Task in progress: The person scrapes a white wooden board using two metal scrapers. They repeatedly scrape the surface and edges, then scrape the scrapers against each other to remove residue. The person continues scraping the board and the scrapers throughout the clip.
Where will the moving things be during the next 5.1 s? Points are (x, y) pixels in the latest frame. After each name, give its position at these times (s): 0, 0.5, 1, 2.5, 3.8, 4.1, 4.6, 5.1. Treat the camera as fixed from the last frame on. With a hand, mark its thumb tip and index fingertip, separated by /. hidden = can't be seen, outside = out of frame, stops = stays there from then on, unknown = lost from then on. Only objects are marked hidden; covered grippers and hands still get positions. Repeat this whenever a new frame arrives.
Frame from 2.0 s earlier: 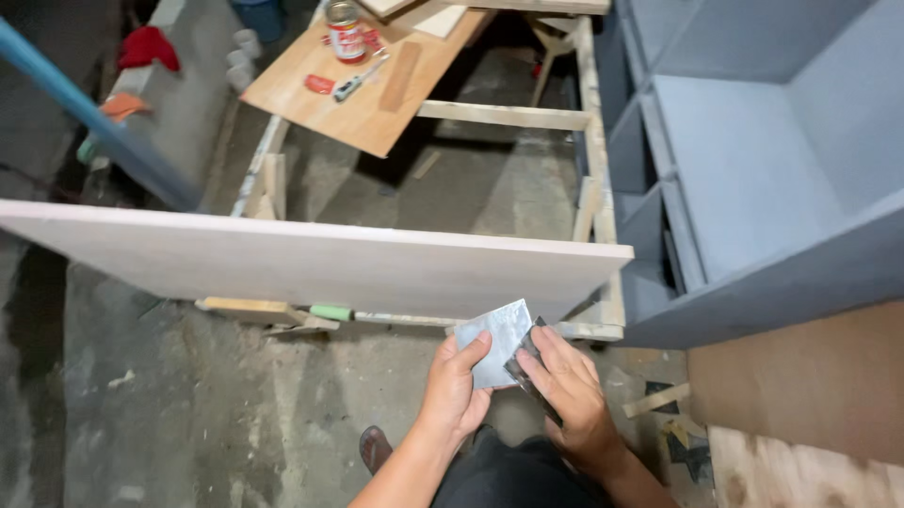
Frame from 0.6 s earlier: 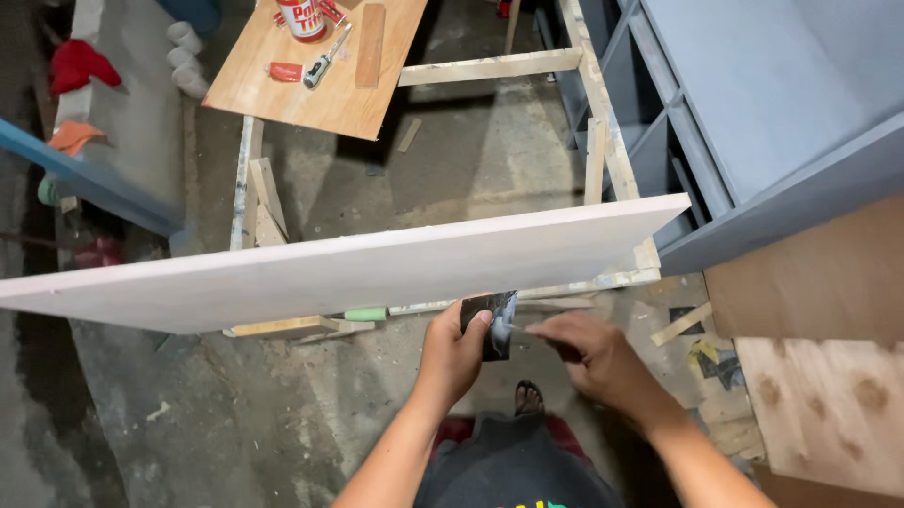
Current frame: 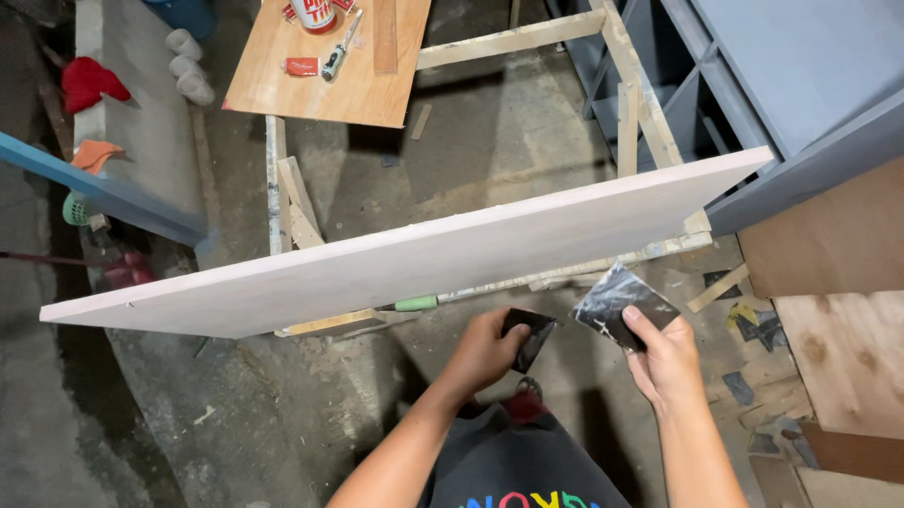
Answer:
square metal scraper blade: (525, 339) (529, 350) (509, 338) (334, 372) (324, 366) (325, 370) (326, 378) (323, 378)
dark putty-streaked metal scraper: (621, 305) (624, 284) (638, 261) (415, 319) (411, 312) (409, 313) (412, 326) (412, 316)
left hand: (524, 326)/(532, 319) (526, 334)/(539, 324) (508, 325)/(525, 324) (334, 362)/(348, 360) (327, 356)/(328, 361) (328, 359)/(326, 365) (330, 367)/(343, 368) (327, 368)/(334, 371)
right hand: (623, 307)/(627, 297) (625, 284)/(631, 275) (641, 264)/(652, 255) (418, 323)/(420, 320) (414, 307)/(410, 309) (413, 307)/(409, 308) (418, 332)/(418, 350) (420, 320)/(417, 330)

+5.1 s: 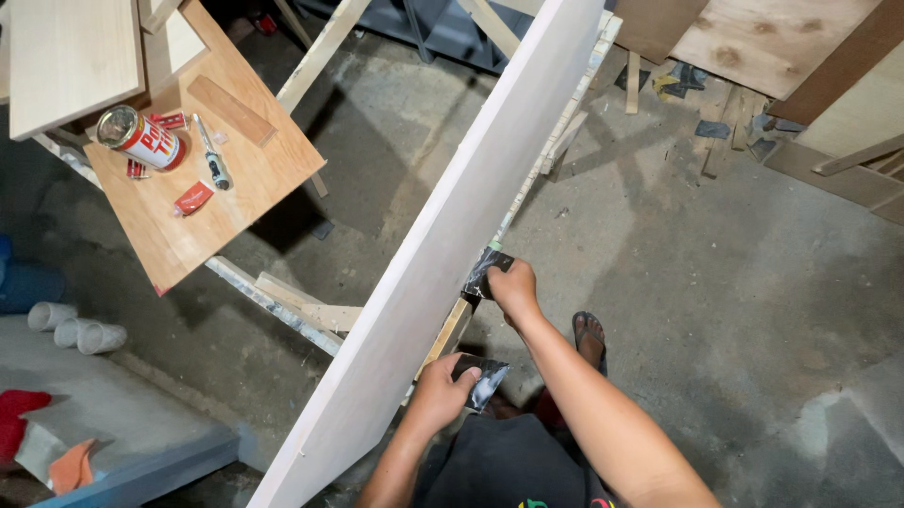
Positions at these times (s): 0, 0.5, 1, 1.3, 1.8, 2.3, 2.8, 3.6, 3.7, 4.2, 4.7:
square metal scraper blade: (480, 381) (476, 383) (474, 380) (478, 350) (466, 365) (457, 375) (458, 381) (467, 372) (470, 365) (542, 318) (603, 257)
dark putty-streaked metal scraper: (487, 274) (489, 276) (505, 269) (548, 309) (498, 283) (490, 282) (494, 284) (522, 298) (529, 305) (582, 309) (675, 253)
left hand: (475, 370)/(481, 368) (472, 371)/(477, 373) (470, 367)/(473, 354) (465, 343)/(459, 330) (451, 360)/(435, 356) (445, 369)/(431, 361) (445, 375)/(435, 366) (455, 365)/(451, 356) (457, 358)/(453, 349) (532, 313)/(522, 313) (591, 243)/(587, 240)
right hand: (495, 271)/(503, 277) (493, 275)/(495, 275) (510, 266)/(517, 274) (555, 318)/(544, 289) (504, 280)/(500, 278) (492, 280)/(493, 273) (501, 279)/(500, 279) (528, 295)/(523, 283) (537, 307)/(528, 292) (617, 339)/(586, 314) (688, 263)/(668, 242)

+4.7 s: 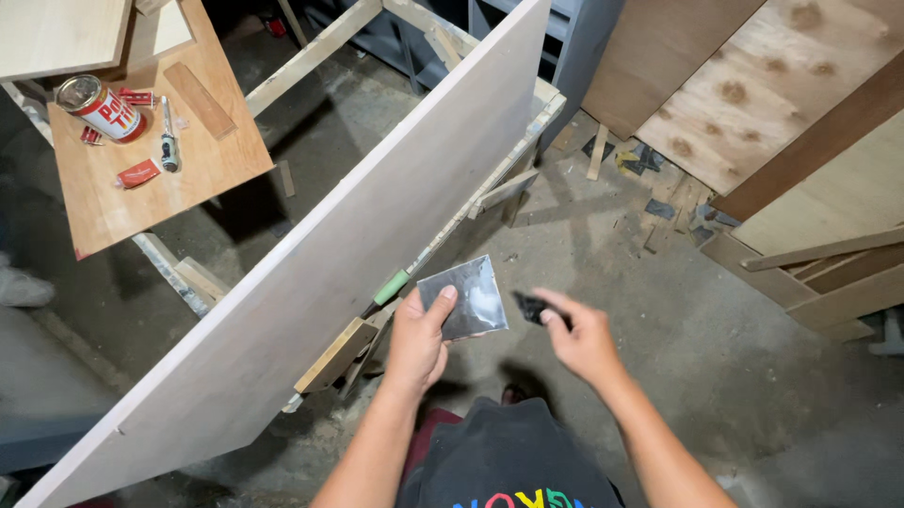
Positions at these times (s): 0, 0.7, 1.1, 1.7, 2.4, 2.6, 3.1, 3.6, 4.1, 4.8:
square metal scraper blade: (463, 299) (466, 262) (426, 240) (434, 232) (447, 225) (453, 180) (436, 156) stops
dark putty-streaked metal scraper: (538, 309) (522, 255) (505, 258) (521, 96) (512, 90) (512, 88) (506, 85) (506, 86) (505, 82) (499, 82)
large white wooden board: (328, 275) (328, 275) (328, 275) (328, 275) (328, 275) (328, 275) (328, 275) (395, 204) stops
left hand: (454, 285)/(454, 281) (460, 247)/(470, 250) (416, 225)/(427, 227) (427, 227)/(442, 219) (437, 221)/(453, 211) (435, 193)/(437, 203) (426, 162)/(421, 150) stops
right hand: (548, 320)/(534, 298) (541, 259)/(518, 255) (515, 255)/(498, 238) (529, 96)/(535, 73) (519, 89)/(519, 64) (518, 84)/(517, 61) (508, 73)/(504, 66) (511, 82)/(509, 59) (510, 78)/(508, 54) (502, 81)/(501, 54)

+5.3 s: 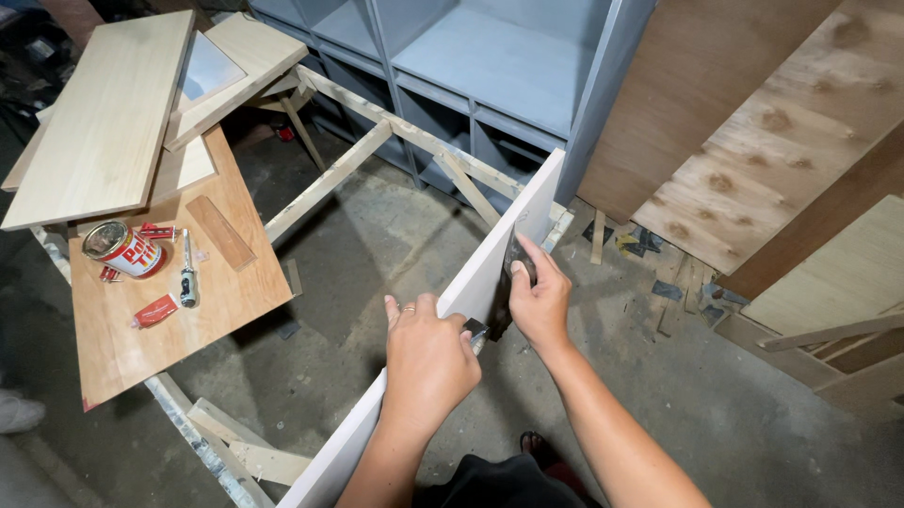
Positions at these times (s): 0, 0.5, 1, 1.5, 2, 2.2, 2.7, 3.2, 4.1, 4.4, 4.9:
square metal scraper blade: (473, 332) (469, 331) (468, 327) (468, 328) (471, 329) (475, 329) (475, 330) (469, 332) (500, 430) (513, 409) (602, 396)
dark putty-streaked metal scraper: (518, 261) (544, 234) (535, 244) (553, 245) (511, 268) (528, 263) (540, 238) (530, 276) (550, 381) (573, 406) (663, 409)
large white wooden board: (427, 346) (440, 339) (440, 337) (441, 336) (444, 339) (446, 339) (446, 341) (435, 354) (400, 408) stops
left hand: (464, 341)/(462, 334) (460, 334)/(454, 337) (459, 330)/(453, 328) (457, 330)/(451, 336) (461, 332)/(456, 329) (465, 335)/(458, 333) (469, 336)/(460, 323) (466, 334)/(457, 321) (479, 428)/(461, 437) (507, 412)/(504, 401) (602, 396)/(595, 382)
right hand: (521, 265)/(518, 235) (550, 238)/(548, 212) (538, 251)/(529, 225) (560, 254)/(553, 227) (507, 277)/(507, 247) (534, 275)/(528, 249) (538, 249)/(537, 218) (532, 282)/(526, 257) (554, 385)/(549, 360) (584, 420)/(574, 383) (677, 419)/(656, 395)

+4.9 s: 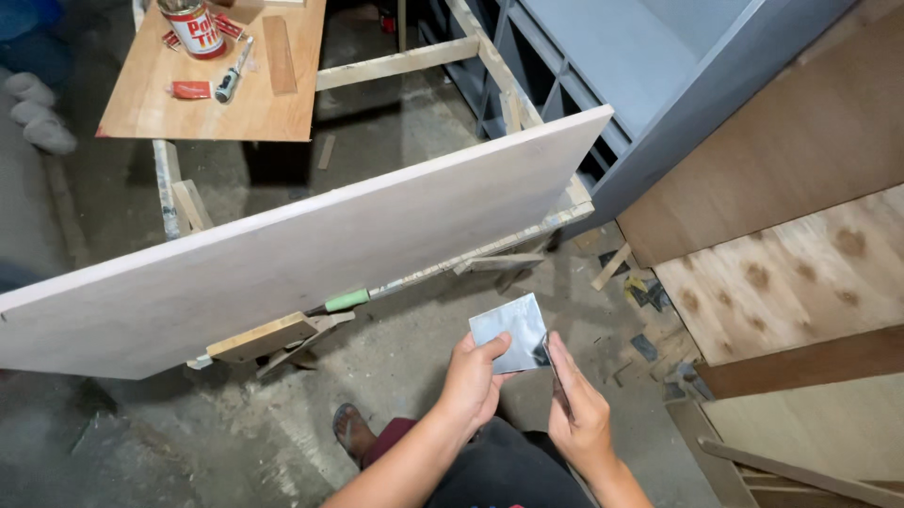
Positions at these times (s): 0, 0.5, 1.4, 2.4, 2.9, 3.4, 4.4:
square metal scraper blade: (510, 336) (558, 349) (543, 420) (700, 466) (737, 441) (709, 455) (694, 496)
dark putty-streaked metal scraper: (552, 367) (603, 387) (586, 445) outside outside outside (724, 495)
left hand: (509, 335)/(512, 323) (557, 348)/(553, 338) (538, 418)/(540, 403) (699, 467)/(694, 453) (717, 431)/(756, 421) (692, 450)/(714, 418) (679, 497)/(683, 445)
right hand: (560, 384)/(553, 349) (604, 389)/(600, 345) (595, 477)/(590, 425) outside outside outside outside/(725, 484)

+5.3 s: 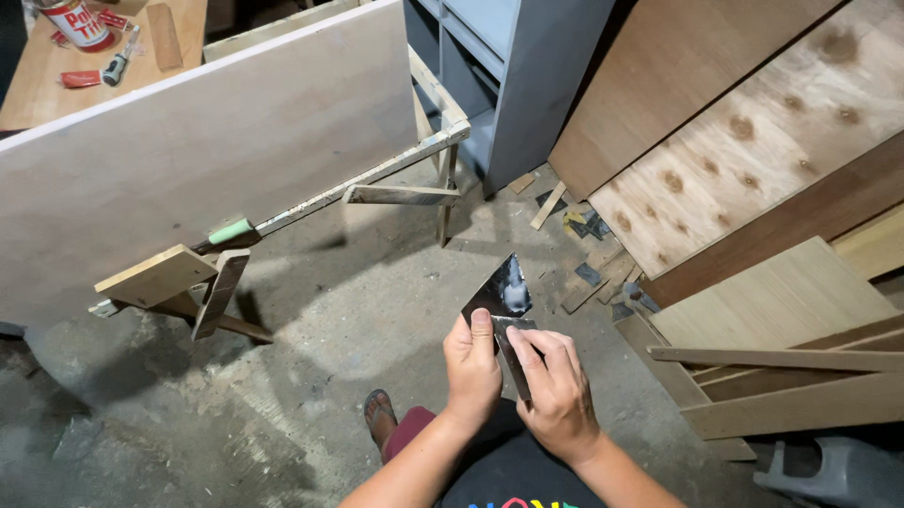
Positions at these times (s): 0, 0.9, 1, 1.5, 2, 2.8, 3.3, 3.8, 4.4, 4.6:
dark putty-streaked metal scraper: (514, 353) (529, 352) (530, 351) (536, 338) (529, 328) (521, 326) (525, 319) (531, 310) stops
left hand: (480, 313)/(495, 332) (483, 319)/(506, 318) (483, 317)/(505, 314) (481, 315)/(502, 317) (479, 310)/(499, 309) (481, 304)/(500, 296) (479, 306)/(497, 296) (482, 307)/(500, 301) (475, 311)/(494, 312) (479, 317)/(496, 318)
right hand: (534, 364)/(514, 328) (557, 362)/(530, 327) (558, 361)/(530, 325) (565, 346)/(534, 312) (550, 334)/(528, 304) (544, 333)/(520, 300) (548, 320)/(522, 294) (550, 312)/(528, 286) (543, 308)/(523, 282) (530, 306)/(521, 286)

